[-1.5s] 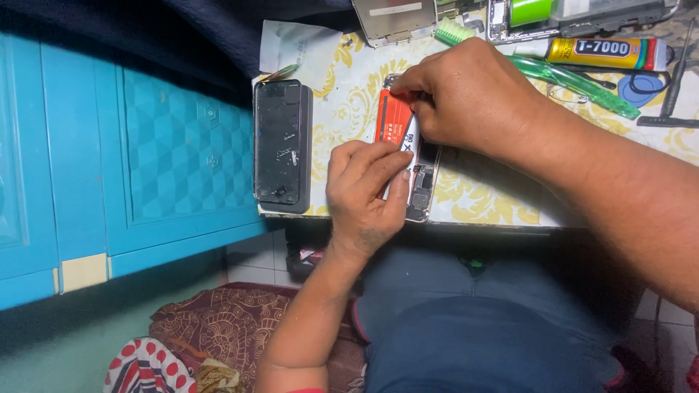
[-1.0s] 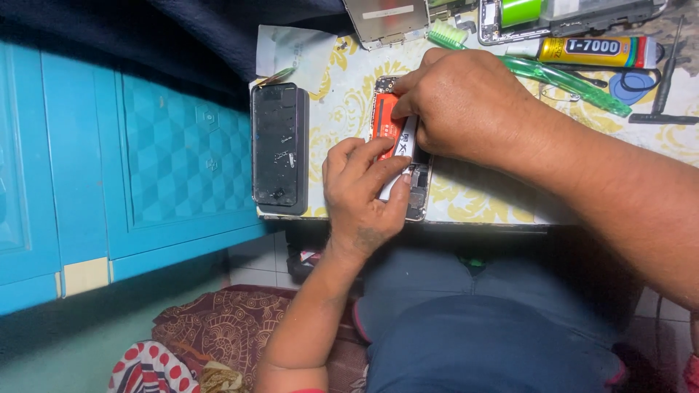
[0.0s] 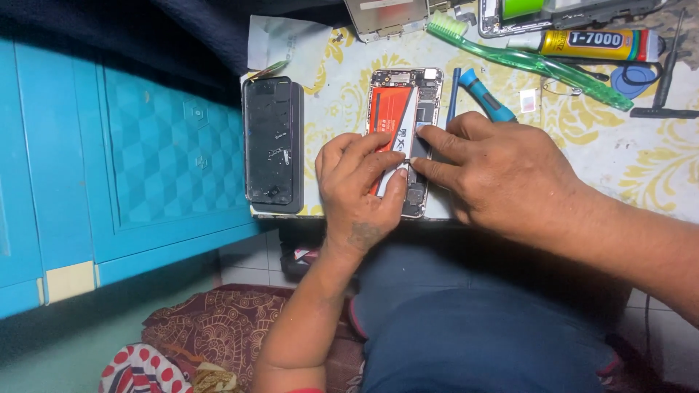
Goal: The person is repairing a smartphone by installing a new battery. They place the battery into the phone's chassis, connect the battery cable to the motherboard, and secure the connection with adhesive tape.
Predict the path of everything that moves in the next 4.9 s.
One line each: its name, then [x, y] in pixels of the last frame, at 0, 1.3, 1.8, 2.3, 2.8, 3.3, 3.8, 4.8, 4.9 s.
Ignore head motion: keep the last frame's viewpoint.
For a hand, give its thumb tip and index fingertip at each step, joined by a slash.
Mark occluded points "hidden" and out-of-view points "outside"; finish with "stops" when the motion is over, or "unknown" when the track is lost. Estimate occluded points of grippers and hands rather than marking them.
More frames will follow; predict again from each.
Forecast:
left hand: [400, 168]/[400, 159] [405, 164]/[408, 156] [407, 163]/[405, 156] [403, 156]/[407, 152] [407, 158]/[405, 145] [405, 160]/[408, 139] [406, 162]/[411, 125] [392, 155]/[402, 100] [385, 154]/[401, 126]
right hand: [453, 190]/[419, 159] [449, 173]/[422, 160] [453, 180]/[418, 159] [444, 165]/[425, 157] [443, 167]/[426, 156] [444, 167]/[428, 159] [440, 165]/[425, 155] [444, 173]/[424, 160] [447, 175]/[424, 161]

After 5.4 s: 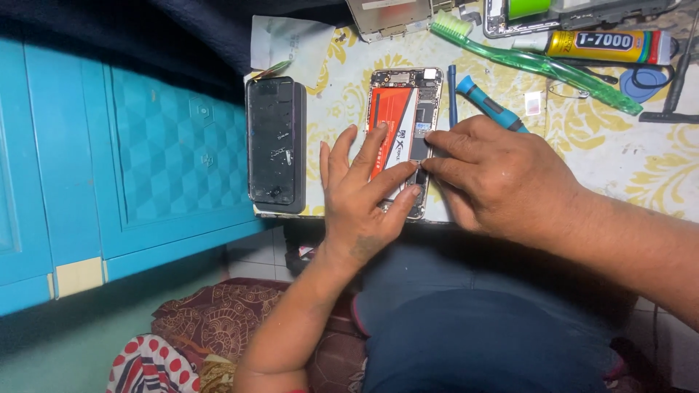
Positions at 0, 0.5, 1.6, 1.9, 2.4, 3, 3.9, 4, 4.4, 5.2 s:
open smartphone chassis: [401, 144] [401, 144] [399, 147] [400, 147] [396, 145] [414, 141] [412, 132] stops
left hand: [416, 185]/[413, 167] [423, 183]/[415, 166] [387, 154]/[398, 125] [386, 155]/[395, 122] [387, 189]/[382, 172] [393, 185]/[396, 167] [370, 177]/[377, 162] [365, 171]/[363, 156] [365, 156]/[363, 145] [353, 141]/[357, 147]
right hand: [450, 172]/[425, 160] [449, 175]/[425, 159] [424, 151]/[402, 134] [422, 144]/[406, 131] [418, 128]/[404, 128] [457, 132]/[410, 117] [459, 117]/[413, 102] [484, 98]/[433, 75] [483, 82]/[445, 63] [473, 80]/[452, 54]

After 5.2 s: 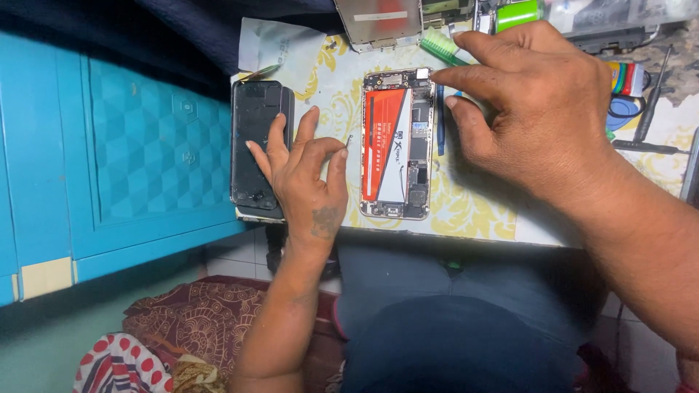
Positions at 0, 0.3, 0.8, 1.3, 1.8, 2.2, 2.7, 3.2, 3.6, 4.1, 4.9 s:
thin metal bracket: [348, 141] [361, 147] [386, 159] [393, 158] [395, 159] [404, 161] [403, 161] [418, 159] [426, 142] [429, 132] [423, 139]
left hand: [340, 150]/[343, 156] [364, 166]/[369, 164] [370, 163]/[377, 166] [377, 156]/[384, 160] [375, 157]/[387, 162] [383, 159]/[390, 162] [384, 162]/[390, 167] [377, 160]/[389, 152] [388, 162]/[392, 158] [375, 156]/[380, 146] [380, 165]/[388, 164]
right hand: [458, 100]/[439, 73] [457, 101]/[437, 75] [452, 110]/[432, 89] [433, 118]/[425, 105] [432, 142]/[413, 133] [422, 152]/[408, 144] [418, 152]/[407, 151] [438, 150]/[427, 148] [445, 133]/[438, 131] [448, 124]/[441, 122] [441, 133]/[436, 131]

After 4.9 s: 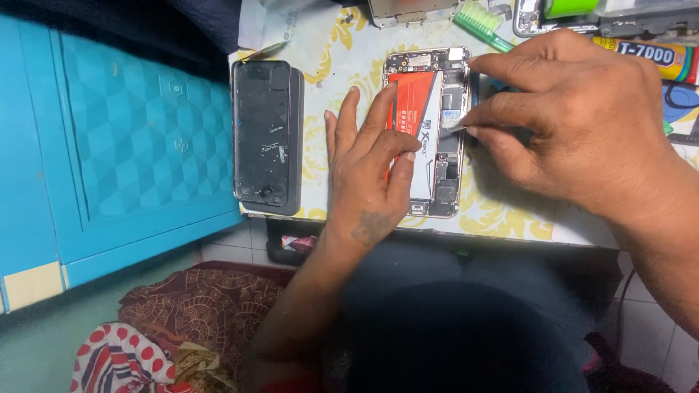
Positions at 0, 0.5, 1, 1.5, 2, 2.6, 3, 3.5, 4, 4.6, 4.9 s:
thin metal bracket: [455, 129] [456, 128] [451, 132] [446, 136] [440, 141] [443, 138] [444, 139] [443, 138] [444, 132] [454, 118] [458, 109]
left hand: [405, 157]/[413, 156] [429, 177]/[421, 172] [413, 199]/[402, 190] [412, 203]/[390, 190] [407, 199]/[400, 188] [404, 198]/[406, 186] [409, 200]/[394, 174] [404, 199]/[405, 177] [403, 199]/[403, 175] [414, 134]/[430, 97] [414, 136]/[430, 92]
right hand: [478, 122]/[472, 119] [478, 121]/[473, 118] [472, 127]/[467, 119] [462, 131]/[459, 129] [464, 139]/[457, 134] [468, 137]/[465, 138] [470, 139]/[459, 134] [468, 138]/[459, 131] [472, 138]/[460, 128] [476, 116]/[472, 110] [480, 105]/[476, 99]

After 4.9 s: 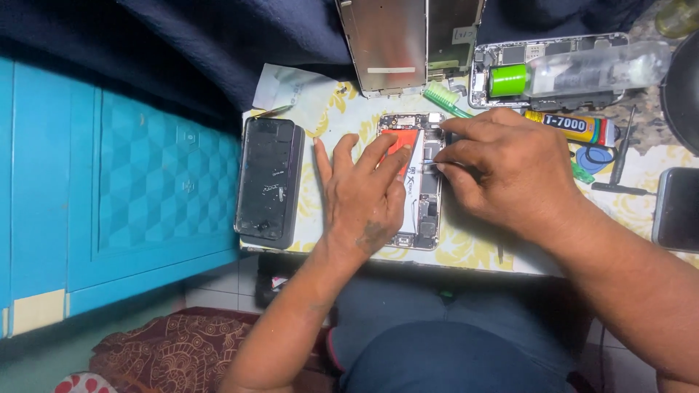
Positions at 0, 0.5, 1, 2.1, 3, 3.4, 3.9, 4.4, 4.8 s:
thin metal bracket: [428, 164] [434, 156] [416, 178] [272, 153] [271, 159] stops
left hand: [393, 184]/[405, 150] [391, 178]/[402, 151] [407, 177]/[405, 180] [269, 162]/[268, 164] [279, 182]/[279, 171] [280, 176]/[279, 172] [273, 174]/[276, 173] [248, 170]/[243, 167] [367, 167]/[360, 144]
right hand: [444, 161]/[441, 157] [449, 149]/[448, 148] [426, 168]/[423, 172] [435, 164]/[427, 149] [432, 165]/[424, 150] [431, 167]/[425, 152] [431, 166]/[426, 150] [428, 169]/[427, 147] [425, 168]/[419, 154]

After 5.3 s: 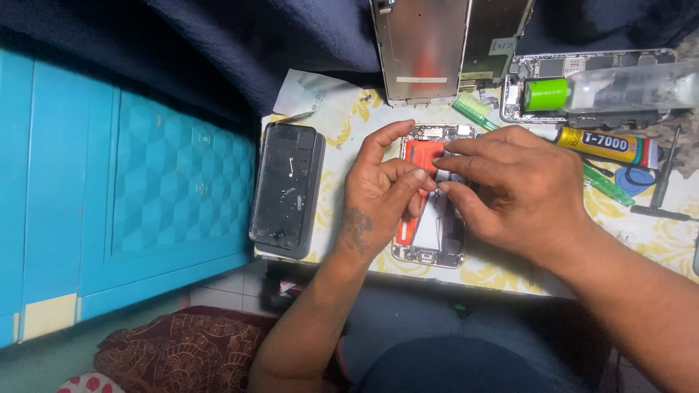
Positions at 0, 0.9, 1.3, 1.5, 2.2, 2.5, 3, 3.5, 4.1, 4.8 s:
small metal connector plate: [434, 183] [438, 180] [440, 180] [443, 182] [445, 182] [445, 183] [446, 182] [445, 182] [433, 178] [429, 169]
left hand: [421, 171]/[414, 126] [425, 177]/[423, 124] [438, 194]/[435, 174] [439, 193]/[435, 185] [440, 192]/[439, 187] [439, 189]/[439, 187] [438, 188]/[438, 188] [433, 189]/[436, 192] [420, 181]/[426, 181] [416, 167]/[425, 174]
right hand: [446, 177]/[440, 161] [447, 174]/[448, 178] [447, 174]/[449, 174] [448, 175]/[450, 174] [451, 177]/[451, 179] [450, 177]/[452, 179] [455, 177]/[455, 175] [457, 176]/[457, 175] [492, 145]/[495, 153] [497, 151]/[489, 152]

